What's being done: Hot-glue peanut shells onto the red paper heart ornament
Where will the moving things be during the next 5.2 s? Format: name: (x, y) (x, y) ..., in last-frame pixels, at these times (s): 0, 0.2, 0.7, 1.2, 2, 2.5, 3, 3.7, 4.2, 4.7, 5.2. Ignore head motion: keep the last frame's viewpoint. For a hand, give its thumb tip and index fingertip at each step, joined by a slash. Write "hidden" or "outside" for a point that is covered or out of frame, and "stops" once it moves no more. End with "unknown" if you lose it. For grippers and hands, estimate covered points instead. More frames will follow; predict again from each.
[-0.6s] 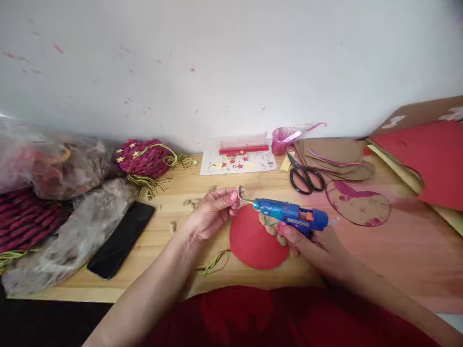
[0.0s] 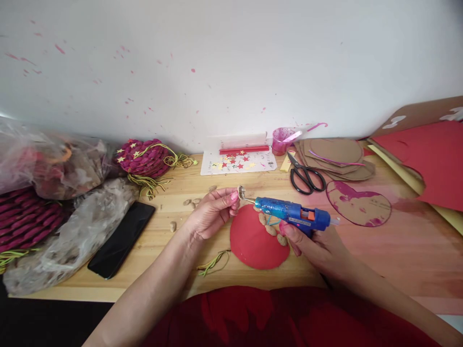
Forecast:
blue hot glue gun: (294, 215) (294, 214) (294, 209) (294, 200) (291, 204) stops
peanut shell: (241, 193) (241, 193) (238, 191) (249, 207) stops
left hand: (242, 195)/(240, 196) (242, 195)/(240, 196) (239, 193)/(236, 195) (242, 210)/(248, 210) (243, 208)/(245, 211) (243, 207)/(245, 211) (243, 208)/(244, 213) (234, 210)/(241, 201) (241, 206)/(246, 207) (243, 206)/(246, 210) (243, 206)/(246, 211)
right hand: (282, 225)/(277, 232) (281, 225)/(278, 233) (282, 219)/(276, 227) (281, 208)/(278, 223) (278, 210)/(270, 221) stops

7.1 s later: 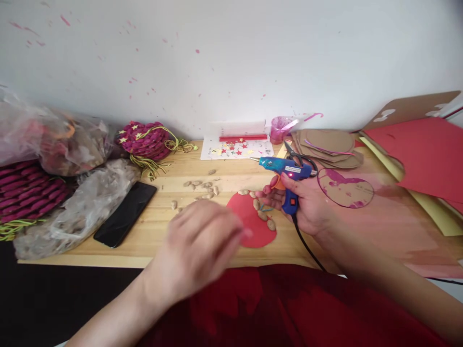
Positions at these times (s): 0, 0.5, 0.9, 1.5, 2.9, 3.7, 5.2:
blue hot glue gun: (289, 171) (274, 175) (274, 175) (274, 176) (281, 168) stops
right hand: (279, 174)/(277, 185) (264, 178)/(261, 189) (263, 180)/(260, 190) (266, 184)/(262, 191) (267, 180)/(269, 183) stops

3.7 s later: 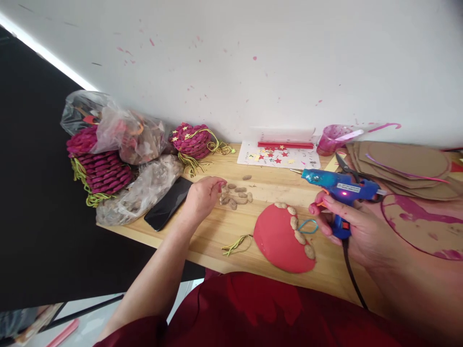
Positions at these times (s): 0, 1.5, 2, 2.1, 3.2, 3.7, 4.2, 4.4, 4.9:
blue hot glue gun: (341, 188) (340, 188) (335, 188) (335, 188) (333, 190) (331, 190) (326, 194) (322, 196) (317, 198)
peanut shell: hidden hidden hidden hidden (233, 186) (233, 185) (270, 207) stops
left hand: (219, 183)/(225, 185) (227, 178)/(224, 189) (223, 177)/(227, 184) (224, 178)/(228, 183) (230, 184)/(230, 185) (232, 182)/(232, 183) (266, 208)/(267, 210) (268, 208)/(267, 209) (264, 210)/(267, 207)
right hand: (318, 197)/(321, 203) (317, 197)/(320, 204) (315, 197)/(316, 206) (315, 198)/(316, 206) (313, 198)/(315, 207) (312, 199)/(314, 206) (307, 203)/(308, 213) (306, 205)/(305, 214) (300, 207)/(300, 214)

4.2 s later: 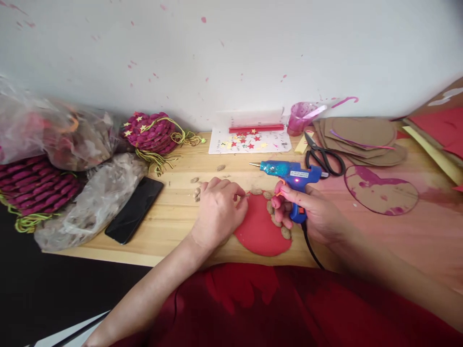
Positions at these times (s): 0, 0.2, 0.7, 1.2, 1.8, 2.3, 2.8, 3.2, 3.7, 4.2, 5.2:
blue hot glue gun: (294, 175) (291, 178) (287, 181) (287, 181) (287, 182) (287, 182) (286, 182) (286, 182) (290, 180) (291, 180) (300, 191)
peanut shell: (245, 196) (247, 196) (247, 196) (247, 195) (246, 196) (249, 198) (246, 196) (245, 195) (245, 195) (246, 195) (240, 188)
left hand: (242, 197)/(242, 199) (244, 197)/(243, 198) (239, 200)/(242, 197) (241, 198)/(244, 197) (239, 198)/(243, 196) (239, 196)/(250, 194) (242, 198)/(245, 197) (239, 199)/(245, 194) (234, 195)/(237, 197) (241, 196)/(243, 197) (241, 190)/(234, 192)
right hand: (277, 188)/(281, 196) (276, 190)/(277, 198) (271, 192)/(273, 199) (270, 192)/(271, 199) (271, 193)/(272, 199) (271, 193)/(272, 200) (271, 194)/(272, 200) (271, 194)/(271, 199) (273, 193)/(276, 200) (274, 192)/(275, 198) (289, 200)/(281, 215)

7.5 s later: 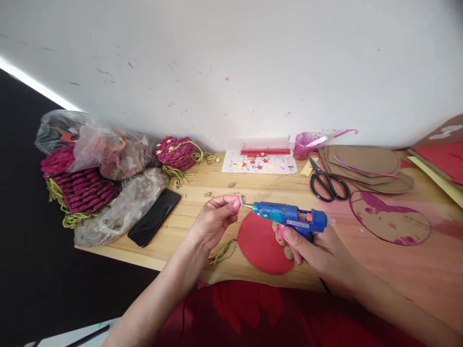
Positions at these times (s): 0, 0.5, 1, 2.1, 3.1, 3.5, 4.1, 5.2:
blue hot glue gun: (292, 217) (296, 212) (294, 213) (292, 214) (299, 200) (292, 201) stops
peanut shell: (242, 200) (242, 201) (243, 203) (241, 200) (250, 209) (253, 212) stops
left hand: (243, 202)/(237, 202) (241, 203)/(236, 204) (242, 205)/(237, 205) (240, 204)/(236, 204) (251, 210)/(247, 209) (247, 212)/(254, 215) stops
right hand: (280, 226)/(276, 234) (284, 223)/(290, 238) (284, 223)/(286, 238) (281, 223)/(281, 236) (286, 204)/(283, 222) (279, 205)/(276, 218) stops

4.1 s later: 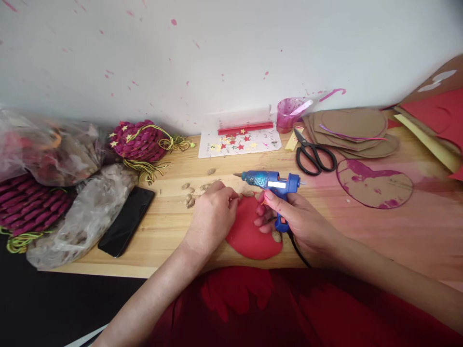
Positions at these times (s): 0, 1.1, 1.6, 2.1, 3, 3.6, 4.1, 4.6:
left hand: (233, 198)/(239, 202) (233, 197)/(237, 202) (230, 200)/(236, 195) (232, 197)/(238, 198) (233, 198)/(239, 200) (233, 198)/(239, 202) (233, 201)/(238, 205) (225, 210)/(238, 195)

